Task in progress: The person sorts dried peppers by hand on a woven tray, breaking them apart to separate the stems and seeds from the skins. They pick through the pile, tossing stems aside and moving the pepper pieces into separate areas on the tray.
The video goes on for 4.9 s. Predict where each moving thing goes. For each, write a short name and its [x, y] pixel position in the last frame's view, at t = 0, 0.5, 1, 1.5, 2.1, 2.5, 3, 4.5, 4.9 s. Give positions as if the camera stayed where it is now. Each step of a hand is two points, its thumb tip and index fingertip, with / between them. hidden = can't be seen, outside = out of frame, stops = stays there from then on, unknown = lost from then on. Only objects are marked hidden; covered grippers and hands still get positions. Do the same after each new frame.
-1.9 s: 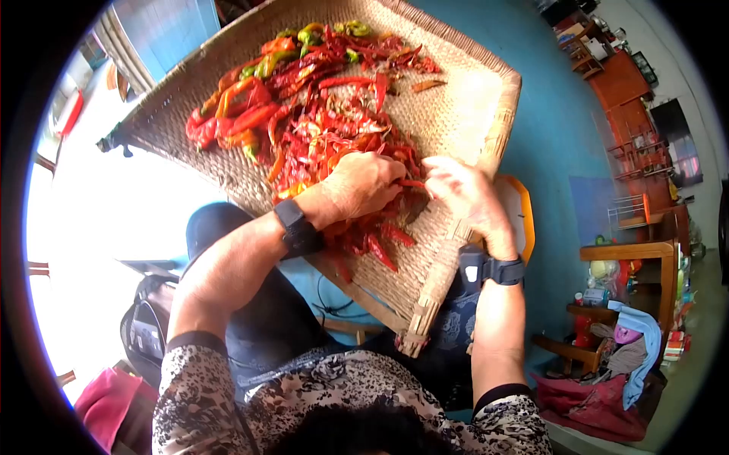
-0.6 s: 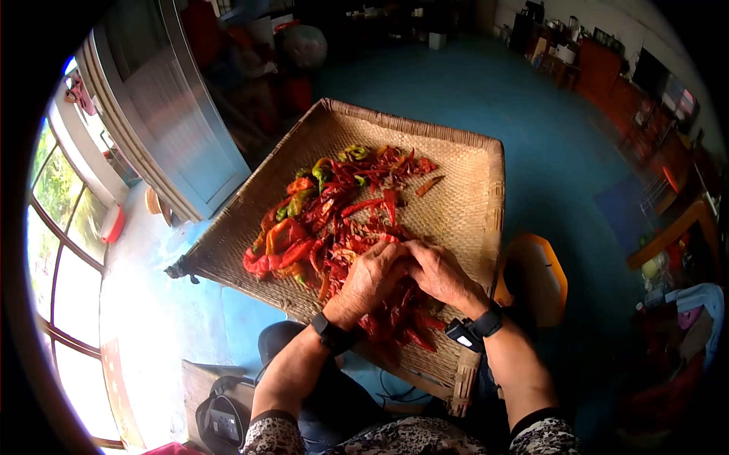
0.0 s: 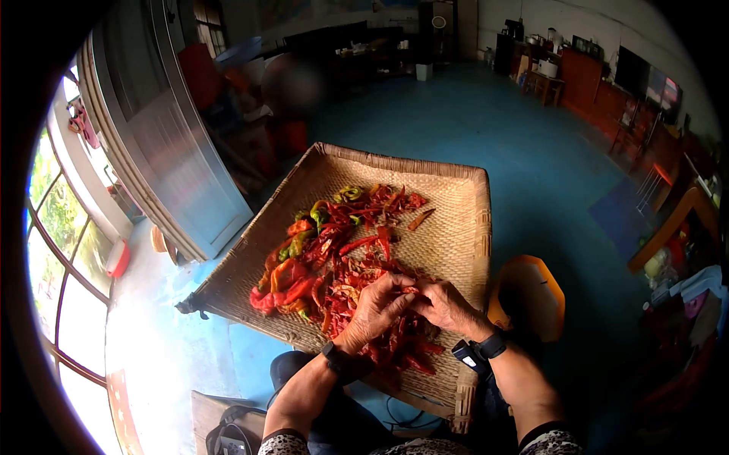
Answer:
dried red pepper: [412, 291] [487, 237] hidden hidden hidden hidden hidden hidden hidden
slender orange-red pepper: hidden hidden hidden hidden [405, 284] [454, 234] hidden hidden hidden
dried red pepper: hidden hidden hidden hidden hidden hidden hidden [397, 292] [453, 266]
left hand: [411, 294]/[412, 284] [403, 301]/[400, 279] [403, 293]/[407, 281] [392, 289]/[398, 275] [403, 282]/[404, 278] [408, 305]/[404, 280] [404, 303]/[405, 295] [395, 288]/[395, 275] [377, 278]/[383, 263]
right hand: [409, 302]/[406, 284] [479, 244]/[482, 240] [417, 295]/[409, 268] [445, 259]/[444, 249] [410, 300]/[407, 281] [462, 249]/[471, 257] [442, 286]/[439, 269] [386, 319]/[386, 309] [449, 267]/[454, 272]

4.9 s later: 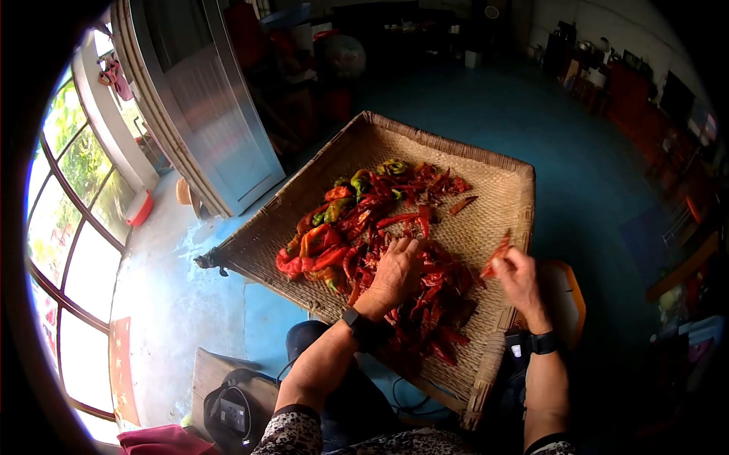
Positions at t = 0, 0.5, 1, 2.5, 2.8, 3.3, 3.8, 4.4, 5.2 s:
left hand: [417, 257]/[425, 243] [415, 271]/[420, 255] [432, 280]/[431, 261] [435, 283]/[438, 269] [439, 277]/[440, 262] [408, 266]/[409, 246] [413, 267]/[418, 257] [431, 268]/[436, 259] [448, 282]/[457, 271]
right hand: [493, 258]/[496, 263] [486, 268]/[485, 250] [459, 272]/[460, 258] [550, 245]/[558, 230] [455, 282]/[453, 264] [530, 236]/[533, 232] [468, 265]/[467, 245] [478, 263]/[473, 258] [453, 291]/[452, 275]

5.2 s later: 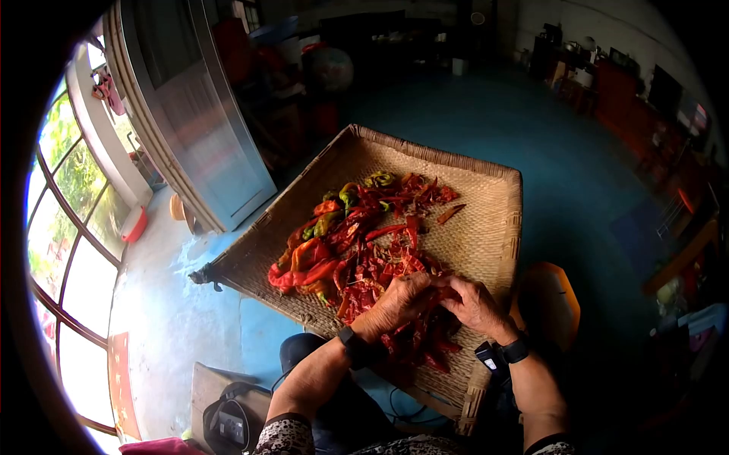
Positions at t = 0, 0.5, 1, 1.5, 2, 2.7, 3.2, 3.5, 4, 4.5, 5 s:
dried red pepper: [440, 284] [471, 277] hidden hidden hidden hidden hidden hidden hidden hidden hidden
left hand: [435, 291]/[444, 280] [440, 287]/[443, 276] [427, 297]/[426, 283] [427, 288]/[423, 279] [423, 298]/[423, 284] [407, 300]/[412, 295] [418, 285]/[421, 275] [424, 287]/[425, 267] [423, 306]/[424, 300] [425, 284]/[425, 275] [424, 295]/[429, 281]
right hand: [441, 300]/[440, 284] [470, 277]/[465, 274] [536, 258]/[541, 242] [442, 289]/[442, 285] [538, 234]/[525, 239] [561, 258]/[566, 249] [434, 290]/[431, 272] [449, 271]/[450, 267] [534, 251]/[539, 238] [428, 292]/[430, 284] [547, 256]/[551, 248]

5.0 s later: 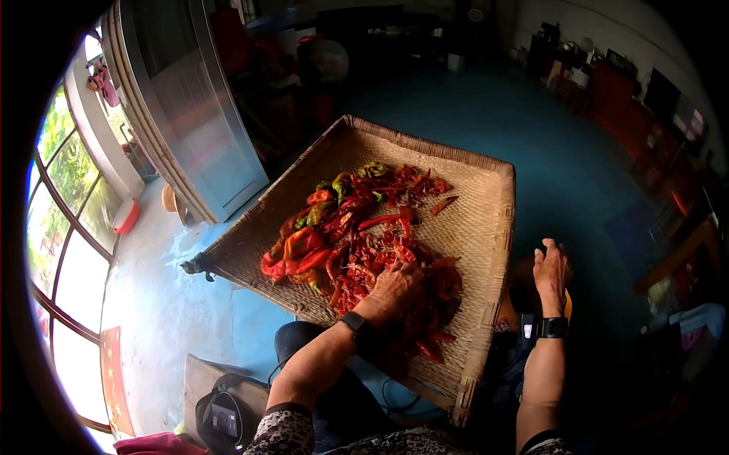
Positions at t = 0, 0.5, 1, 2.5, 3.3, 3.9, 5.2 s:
dried red pepper: hidden hidden [435, 272] [464, 251] hidden hidden hidden
left hand: [417, 285]/[422, 270] [424, 280]/[423, 269] [433, 282]/[431, 265] [422, 283]/[427, 263] [424, 279]/[432, 269] [419, 298]/[424, 286] [428, 295]/[432, 275]
right hand: [539, 248]/[544, 240] [427, 283]/[417, 257] [430, 279]/[432, 271] [462, 256]/[469, 256] [424, 287]/[425, 277] [533, 234]/[536, 236] [515, 232]/[511, 235]

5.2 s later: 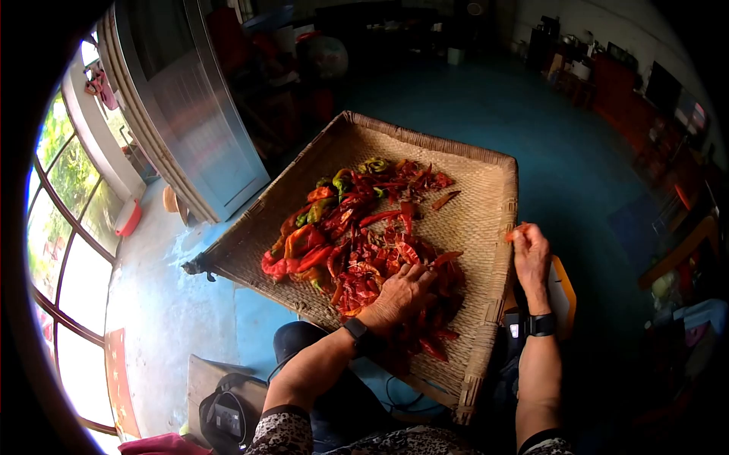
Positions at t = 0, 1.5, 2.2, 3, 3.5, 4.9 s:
left hand: [431, 292]/[434, 271] [428, 271]/[427, 258] [414, 289]/[417, 283] [411, 282]/[414, 273] [405, 270]/[417, 251] [427, 266]/[428, 261]
right hand: [518, 227]/[515, 230] [463, 254]/[466, 256] [443, 274]/[437, 257] [472, 254]/[468, 239] [492, 240]/[491, 229] [450, 252]/[452, 252]

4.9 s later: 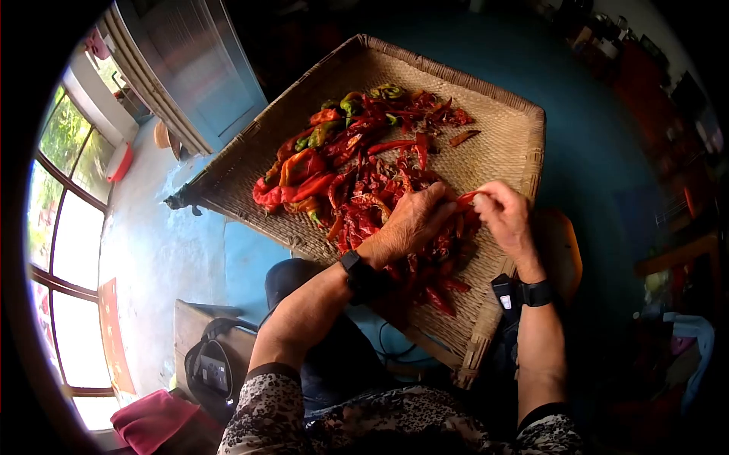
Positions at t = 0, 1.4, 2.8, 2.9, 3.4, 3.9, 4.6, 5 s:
dried red pepper: hidden hidden hidden hidden [415, 156] [432, 179] [470, 194] hidden
left hand: [448, 205]/[449, 200] [414, 185]/[426, 165] [414, 219]/[422, 214] [409, 213]/[418, 204] [403, 169]/[399, 163] [415, 189]/[415, 180] [438, 218]/[440, 204] [420, 236]/[432, 225]
right hand: [476, 193]/[477, 193] [530, 190]/[527, 178] [488, 214]/[489, 201] [436, 247]/[434, 230] [442, 227]/[430, 216] [516, 184]/[514, 177] [472, 183]/[474, 188] [582, 200]/[589, 196]

